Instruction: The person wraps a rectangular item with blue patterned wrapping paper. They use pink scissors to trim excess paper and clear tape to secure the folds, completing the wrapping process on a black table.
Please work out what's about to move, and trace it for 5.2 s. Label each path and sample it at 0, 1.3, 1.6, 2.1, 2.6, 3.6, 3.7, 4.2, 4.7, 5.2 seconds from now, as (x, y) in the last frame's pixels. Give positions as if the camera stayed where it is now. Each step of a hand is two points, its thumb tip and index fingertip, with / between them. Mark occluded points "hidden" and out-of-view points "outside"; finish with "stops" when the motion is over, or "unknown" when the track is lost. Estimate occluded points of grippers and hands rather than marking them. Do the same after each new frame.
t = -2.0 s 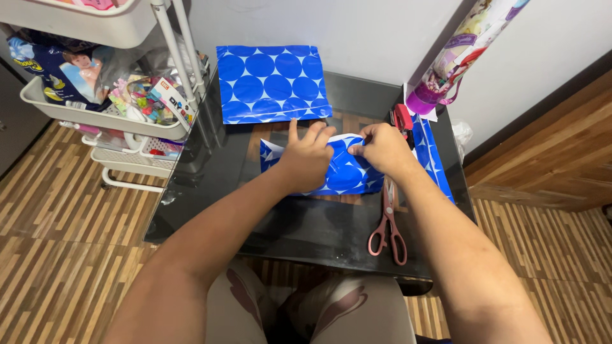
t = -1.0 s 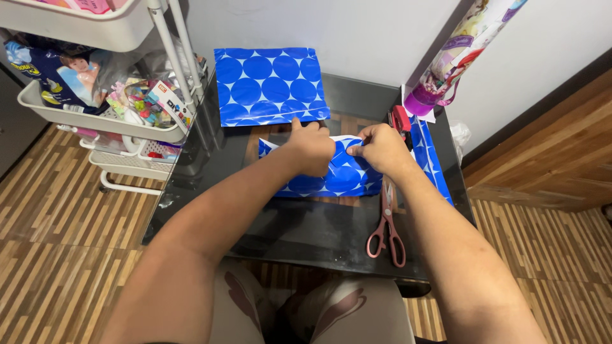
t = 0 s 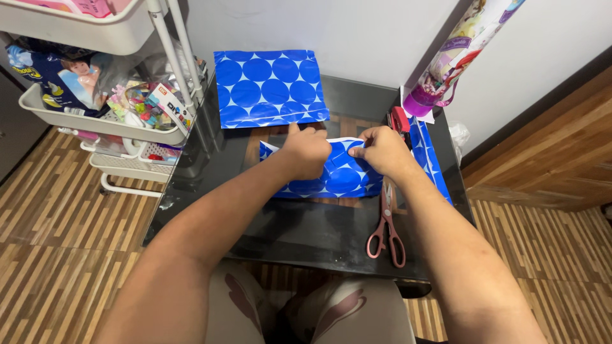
partly wrapped blue patterned package: (330, 173) (333, 173) (328, 176) (320, 174) stops
small roll of clear tape: hidden hidden hidden hidden hidden (242, 204) (242, 204) (255, 207) (323, 204) (325, 229)
left hand: (315, 166)/(319, 160) (325, 159)/(334, 149) (317, 158)/(326, 148) (310, 158)/(304, 153) (308, 161)/(304, 154) (233, 169)/(229, 161) (232, 197)/(231, 187) (262, 213)/(261, 207) (317, 218)/(321, 213) (322, 223)/(326, 217)
right hand: (350, 154)/(359, 148) (354, 161)/(363, 149) (339, 163)/(347, 152) (332, 166)/(338, 151) (360, 169)/(358, 153) (346, 170)/(350, 154) (345, 171)/(348, 137) (305, 219)/(306, 209) (336, 204)/(324, 196) (337, 221)/(326, 221)

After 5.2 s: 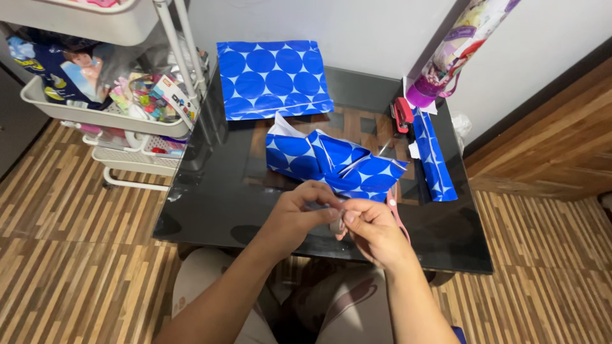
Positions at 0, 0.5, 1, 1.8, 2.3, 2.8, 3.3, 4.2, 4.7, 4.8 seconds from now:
pink scissors: (393, 205) (393, 205) (393, 205) (393, 205) (393, 205) (393, 205) (400, 217) (390, 225) (378, 220) (377, 221)
small roll of clear tape: (338, 222) (312, 210) (321, 203) (331, 208) (328, 210) (312, 204) (312, 205) (327, 203) stops
left hand: (335, 215)/(338, 209) (308, 198)/(307, 196) (313, 194)/(315, 185) (326, 185)/(329, 184) (322, 194)/(324, 192) (314, 208)/(304, 171) (314, 211)/(303, 170) (326, 212)/(351, 178) stops
right hand: (348, 213)/(337, 214) (317, 222)/(318, 219) (321, 210)/(321, 213) (331, 215)/(327, 219) (328, 220)/(324, 220) (364, 224)/(372, 218) (398, 243)/(417, 245) (402, 265)/(417, 243) (391, 256)/(408, 242) (389, 256)/(407, 242)

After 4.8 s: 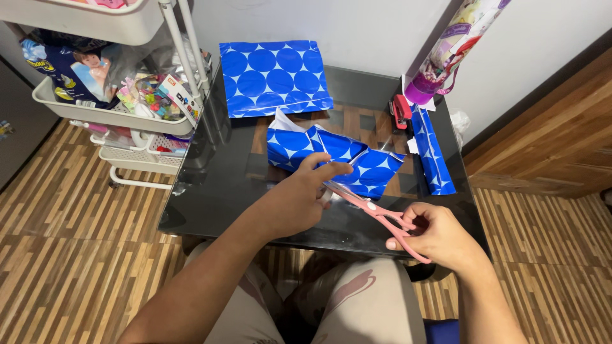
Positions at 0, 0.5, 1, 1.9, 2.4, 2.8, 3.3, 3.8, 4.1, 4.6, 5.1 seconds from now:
partly wrapped blue patterned package: (334, 156) (334, 156) (334, 156) (321, 153) (321, 157) (321, 166) (321, 170) (322, 172) (321, 170) (318, 168) (319, 166)
pink scissors: (376, 210) (362, 210) (327, 208) stops
small roll of clear tape: (325, 196) (312, 198) (287, 200) (254, 203) stops
left hand: (324, 206)/(350, 172) (311, 203)/(334, 164) (263, 212)/(276, 175) (272, 132)/(266, 90) (278, 137)/(291, 88) (276, 144)/(294, 117) (277, 147)/(297, 118) (281, 147)/(294, 114) (280, 146)/(286, 109) (271, 138)/(274, 126) (277, 141)/(274, 136)
right hand: (389, 245)/(406, 232) (375, 244)/(393, 232) (343, 233)/(353, 218) (303, 147)/(302, 128) (314, 141)/(314, 137) (309, 156)/(315, 150) (310, 162)/(315, 151) (309, 160)/(315, 154) (301, 157)/(310, 155) (301, 154)/(308, 155) (299, 151)/(306, 152)

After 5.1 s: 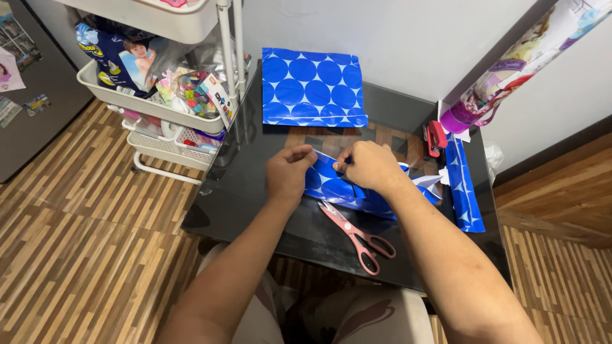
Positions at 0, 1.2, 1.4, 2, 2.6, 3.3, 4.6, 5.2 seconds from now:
left hand: (314, 154)/(310, 149) (312, 156)/(301, 142) (313, 154)/(304, 146) (314, 154)/(306, 146) (321, 158)/(307, 147) (318, 158)/(306, 144) (325, 159)/(308, 140) (324, 162)/(306, 139)

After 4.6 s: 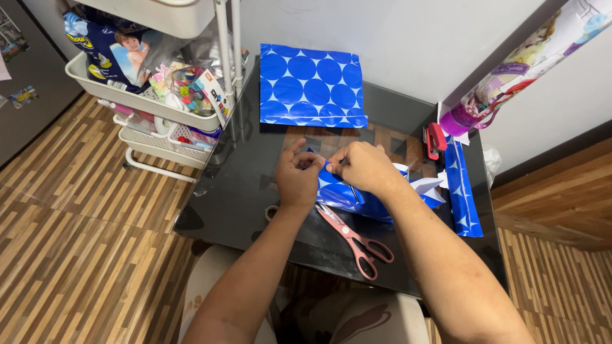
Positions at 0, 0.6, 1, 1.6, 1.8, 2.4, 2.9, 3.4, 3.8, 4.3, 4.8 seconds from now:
left hand: (322, 160)/(305, 140) (322, 163)/(303, 139) (319, 161)/(301, 139) (313, 163)/(311, 153) (313, 159)/(308, 156) (308, 158)/(309, 146) (308, 161)/(315, 160) (312, 163)/(312, 160) (312, 163)/(313, 160) (309, 161)/(310, 160) (311, 157)/(311, 158)

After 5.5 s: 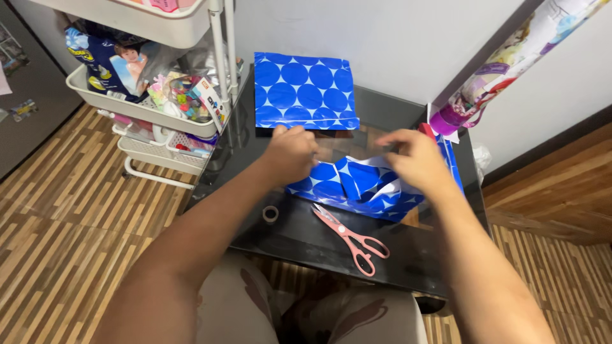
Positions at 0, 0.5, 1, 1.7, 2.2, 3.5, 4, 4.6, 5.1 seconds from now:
small roll of clear tape: (271, 213) (271, 213) (265, 212) (346, 214) (344, 215) (345, 220) (347, 221) (344, 220) (337, 214)
left hand: (312, 160)/(314, 158) (304, 162)/(302, 144) (263, 223)/(264, 213) (330, 222)/(336, 205) (343, 213)/(339, 204) (341, 209)/(344, 204) (344, 199)/(343, 189) (346, 204)/(347, 197) (341, 216)/(339, 188)
right hand: (386, 150)/(380, 143) (408, 208)/(413, 162) (358, 215)/(361, 206) (355, 213)/(340, 211) (346, 221)/(347, 210) (339, 223)/(345, 229) (342, 227)/(342, 225) (341, 225)/(342, 226) (331, 228)/(334, 222)

